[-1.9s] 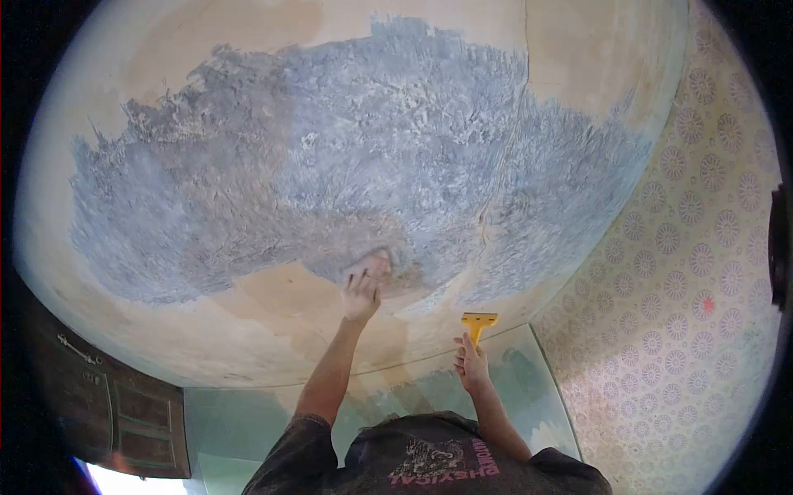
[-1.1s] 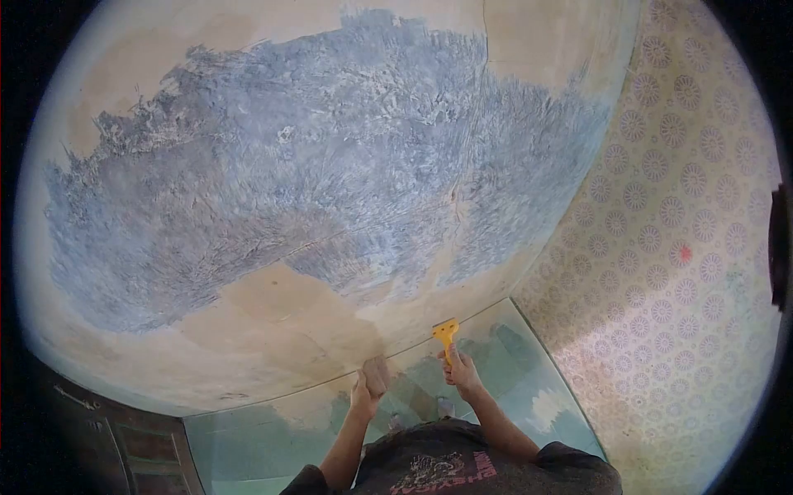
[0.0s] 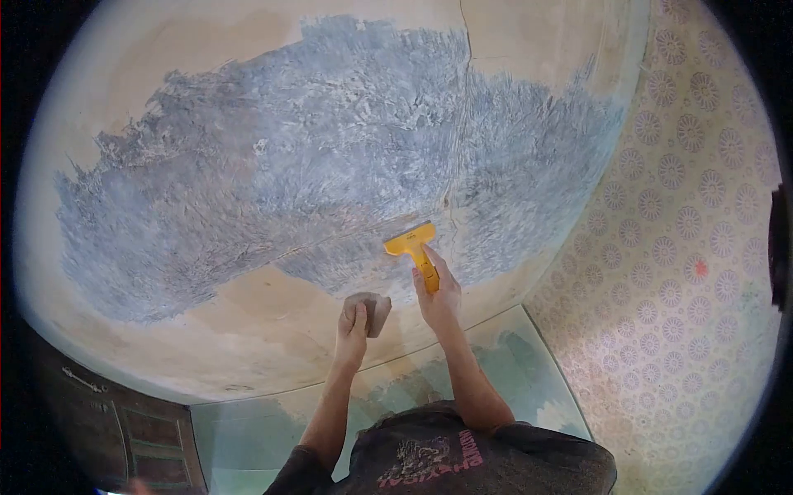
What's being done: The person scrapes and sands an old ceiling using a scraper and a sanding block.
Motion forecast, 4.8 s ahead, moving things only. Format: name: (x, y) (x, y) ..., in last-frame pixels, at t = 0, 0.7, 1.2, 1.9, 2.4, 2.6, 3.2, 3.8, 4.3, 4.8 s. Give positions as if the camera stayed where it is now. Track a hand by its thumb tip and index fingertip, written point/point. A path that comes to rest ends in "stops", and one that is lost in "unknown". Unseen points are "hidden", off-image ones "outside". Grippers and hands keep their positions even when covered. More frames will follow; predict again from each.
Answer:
yellow scraper: (415, 247) (435, 231) (442, 234) (458, 230) (456, 233) (457, 227) (456, 222) stops
brown sanding pad: (370, 312) (405, 255) (412, 253) (415, 250) (418, 240) (426, 236) (425, 228) stops
left hand: (359, 304)/(369, 301) (423, 244)/(415, 239) (424, 243)/(418, 238) (428, 239)/(425, 242) (431, 232)/(425, 240) (439, 227)/(436, 232) (439, 220)/(435, 227) stops
right hand: (417, 272)/(427, 248) (436, 255)/(446, 231) (439, 261)/(452, 241) (456, 229)/(449, 244) (454, 231)/(447, 245) (455, 225)/(447, 240) (453, 222)/(440, 232) (453, 220)/(444, 232) stops

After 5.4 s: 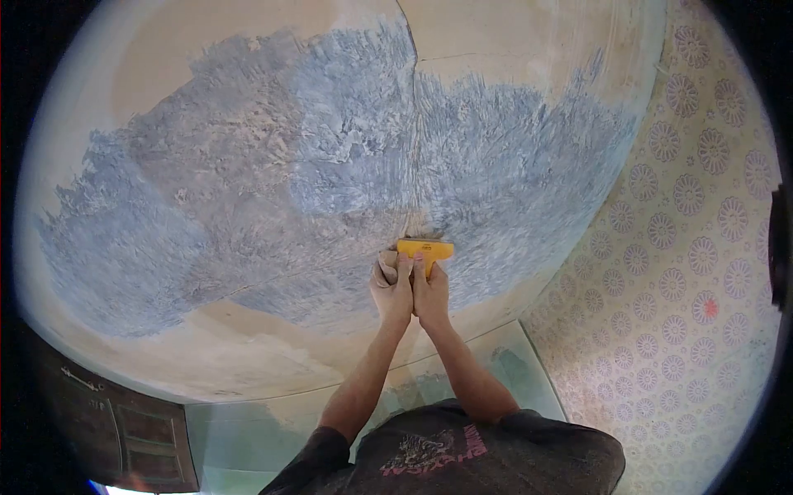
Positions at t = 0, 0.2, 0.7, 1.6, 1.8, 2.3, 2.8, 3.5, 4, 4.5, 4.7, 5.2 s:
yellow scraper: (426, 255) (425, 253) (427, 256) (428, 249) (427, 253) (427, 252) (422, 262) (423, 250) (425, 261) (385, 301) (386, 307) (390, 294)
brown sanding pad: (388, 265) (385, 263) (388, 265) (390, 259) (390, 261) (388, 260) (384, 272) (384, 262) (382, 274) (351, 328) (351, 342) (327, 366)
left hand: (404, 256)/(397, 259) (401, 254)/(394, 259) (406, 255)/(396, 258) (405, 250)/(399, 256) (404, 252)/(397, 258) (406, 251)/(398, 256) (397, 265)/(393, 268) (401, 254)/(394, 256) (395, 265)/(391, 270) (360, 316)/(360, 324) (358, 335)/(360, 338) (333, 358)/(339, 359)
right hand: (418, 257)/(411, 267) (417, 253)/(408, 264) (419, 256)/(410, 266) (420, 252)/(409, 257) (419, 254)/(409, 260) (420, 252)/(408, 260) (414, 263)/(404, 276) (415, 252)/(409, 261) (416, 265)/(412, 274) (384, 322)/(398, 306) (388, 322)/(402, 305) (390, 310)/(405, 289)

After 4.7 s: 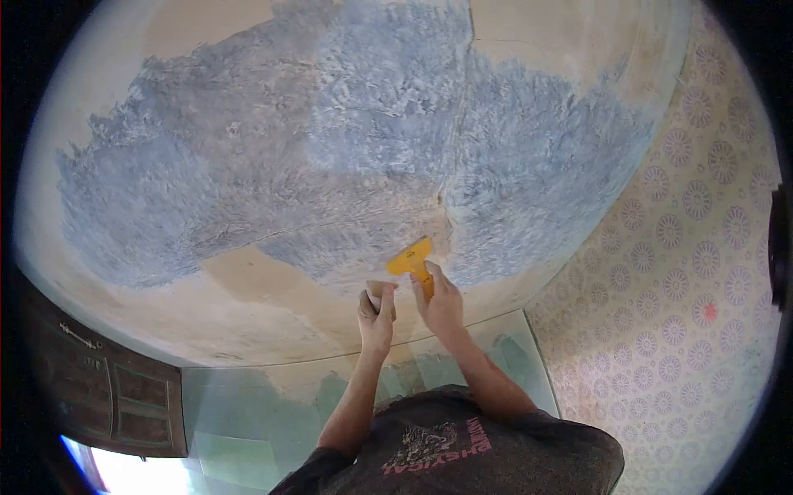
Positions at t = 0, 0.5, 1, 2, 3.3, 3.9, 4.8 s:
yellow scraper: (414, 262) (419, 250) (431, 259) (368, 328) (447, 122) (437, 30) (437, 29)
brown sanding pad: (377, 295) (349, 318) (327, 332) (327, 308) (381, 220) (405, 94) (403, 91)
left hand: (385, 287)/(385, 292) (356, 310)/(361, 313) (334, 324)/(340, 326) (341, 312)/(340, 296) (401, 208)/(402, 195) (393, 93)/(407, 39) (398, 91)/(402, 35)
right hand: (415, 278)/(429, 263) (418, 266)/(433, 248) (425, 270)/(439, 262) (369, 347)/(382, 326) (447, 166)/(472, 123) (434, 73)/(445, 27) (426, 72)/(431, 24)

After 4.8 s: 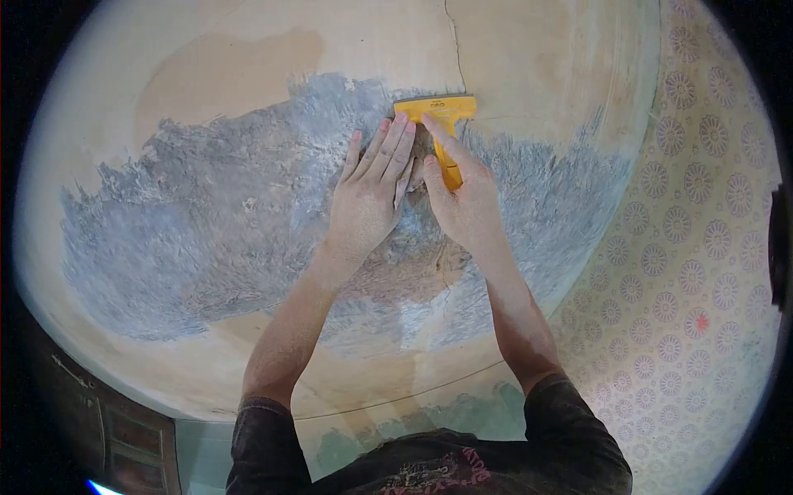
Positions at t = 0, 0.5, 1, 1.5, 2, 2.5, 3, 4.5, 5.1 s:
yellow scraper: (440, 119) (439, 119) (439, 109) (443, 110) (440, 105) (430, 96) (435, 104) (405, 307) (347, 341)
brown sanding pad: (410, 177) (412, 176) (411, 169) (414, 172) (415, 167) (406, 166) (408, 172) (387, 344) (326, 361)
left hand: (405, 176)/(409, 124) (405, 175)/(409, 126) (408, 163)/(407, 117) (411, 166)/(417, 120) (412, 170)/(411, 119) (406, 160)/(408, 107) (410, 159)/(411, 108) (393, 345)/(390, 322) (334, 348)/(338, 352)
right hand: (431, 162)/(435, 115) (433, 159)/(440, 112) (427, 151)/(429, 105) (432, 154)/(435, 111) (433, 151)/(434, 106) (419, 141)/(422, 99) (424, 147)/(427, 105) (402, 332)/(402, 304) (357, 360)/(358, 362)

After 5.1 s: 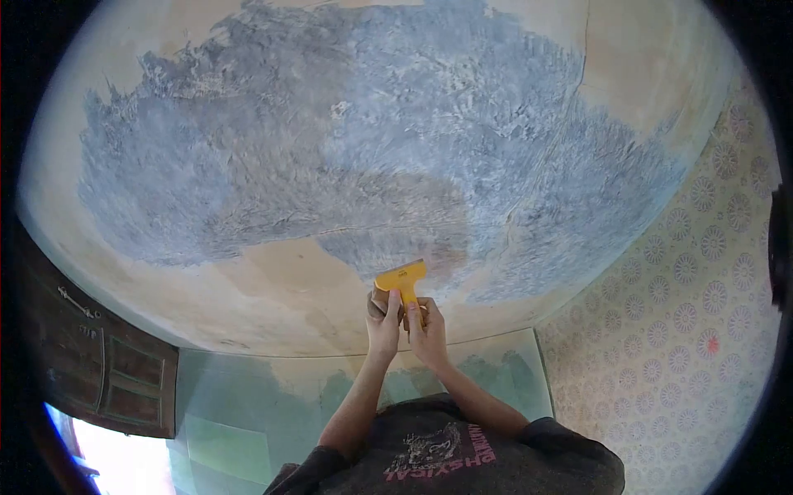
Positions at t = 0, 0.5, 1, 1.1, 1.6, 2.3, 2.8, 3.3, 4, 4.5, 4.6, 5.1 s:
yellow scraper: (404, 282) (473, 262) (500, 263) (506, 257) (515, 237) (519, 235) (515, 249) (522, 283) (510, 268) (520, 252) (522, 245) (524, 241)
brown sanding pad: (378, 301) (442, 261) (470, 262) (475, 258) (488, 243) (492, 242) (489, 259) (495, 288) (479, 263) (493, 254) (494, 249) (497, 247)
left hand: (391, 288)/(392, 293) (457, 255)/(456, 264) (486, 258)/(480, 257) (491, 254)/(485, 255) (500, 237)/(496, 245) (505, 236)/(502, 241) (499, 252)/(499, 256) (505, 280)/(502, 285) (491, 261)/(487, 265) (505, 250)/(501, 252) (507, 245)/(500, 243) (509, 242)/(504, 243)
right hand: (412, 304)/(411, 306) (471, 265)/(458, 271) (499, 258)/(483, 270) (502, 253)/(487, 262) (509, 235)/(499, 245) (513, 233)/(504, 244) (509, 249)/(502, 258) (519, 281)/(505, 289) (506, 263)/(497, 282) (512, 249)/(505, 260) (515, 244)/(510, 255) (515, 239)/(513, 249)

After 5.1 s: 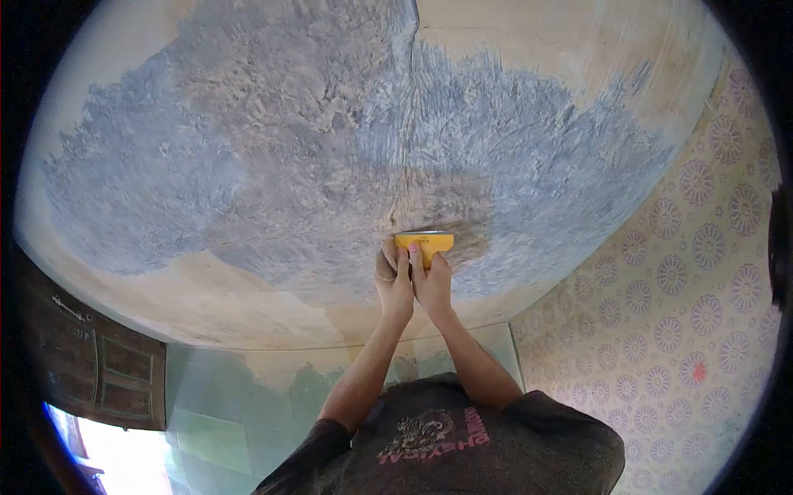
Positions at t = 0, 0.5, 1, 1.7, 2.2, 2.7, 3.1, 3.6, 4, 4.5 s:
yellow scraper: (426, 246) (427, 246) (409, 275) (330, 231) (196, 43) (187, 50) (193, 53) (194, 49) (186, 35) (184, 34)
brown sanding pad: (389, 255) (388, 257) (373, 282) (253, 278) (191, 137) (192, 139) (191, 142) (190, 134) (180, 118) (177, 116)
left hand: (402, 249)/(401, 249) (401, 247)/(400, 252) (387, 273)/(382, 279) (274, 261)/(271, 251) (193, 131)/(184, 74) (195, 120)/(181, 65) (195, 120)/(183, 65) (193, 114)/(184, 60) (183, 106)/(176, 53) (181, 106)/(171, 53)
right hand: (410, 245)/(416, 255) (411, 246)/(416, 256) (399, 284)/(402, 287) (333, 267)/(344, 229) (205, 102)/(205, 34) (181, 107)/(176, 48) (186, 113)/(186, 58) (187, 108)/(189, 51) (186, 93)/(182, 40) (185, 93)/(184, 41)

